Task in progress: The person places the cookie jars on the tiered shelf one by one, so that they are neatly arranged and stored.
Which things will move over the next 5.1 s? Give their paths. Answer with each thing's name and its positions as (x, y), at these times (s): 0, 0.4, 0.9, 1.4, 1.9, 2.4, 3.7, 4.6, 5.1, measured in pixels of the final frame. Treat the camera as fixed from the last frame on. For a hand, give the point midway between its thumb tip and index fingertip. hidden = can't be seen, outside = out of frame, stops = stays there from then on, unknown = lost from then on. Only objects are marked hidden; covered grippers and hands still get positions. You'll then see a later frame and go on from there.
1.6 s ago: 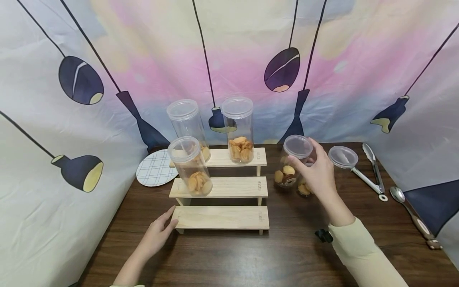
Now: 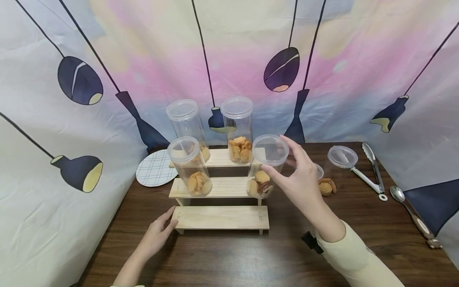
tall clear jar of mixed light and chocolate cookies: (265, 167) (252, 167) (243, 167) stops
right hand: (266, 151) (250, 151) (238, 150) (236, 149) (239, 151) (258, 152) (336, 152) (341, 157) (341, 158)

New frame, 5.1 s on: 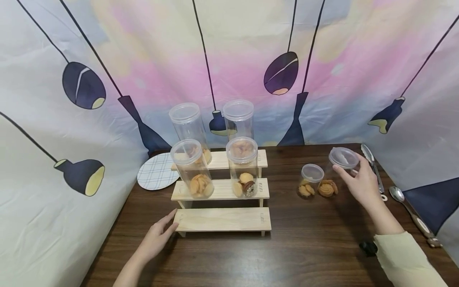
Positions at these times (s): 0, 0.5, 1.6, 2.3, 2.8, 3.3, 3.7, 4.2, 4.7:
tall clear jar of swirl butter cookies: (336, 173) (343, 178) (328, 190) (309, 193) (287, 199) (274, 200) (263, 201) (248, 205) (231, 205)
right hand: (341, 159) (351, 163) (332, 176) (310, 181) (288, 188) (274, 190) (262, 191) (247, 194) (228, 194)

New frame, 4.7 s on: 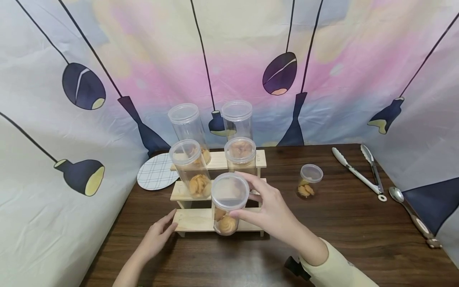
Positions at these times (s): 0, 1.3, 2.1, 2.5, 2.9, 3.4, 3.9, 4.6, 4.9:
tall clear jar of swirl butter cookies: (228, 205) (197, 205) (194, 206) stops
right hand: (226, 194) (190, 197) (185, 196) (183, 196) (183, 196) (184, 196) (190, 203) (217, 216) (234, 211)

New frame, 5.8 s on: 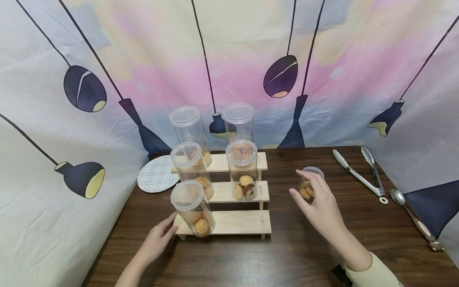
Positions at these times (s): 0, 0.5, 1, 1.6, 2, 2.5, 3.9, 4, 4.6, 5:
small clear cookie jar: (309, 183) (309, 183) (309, 183) (310, 184) (309, 183) (310, 185) (299, 193) (297, 195) (276, 207) (262, 210)
right hand: (288, 182) (305, 175) (310, 173) (310, 173) (308, 174) (312, 175) (296, 187) (293, 189) (271, 201) (257, 205)

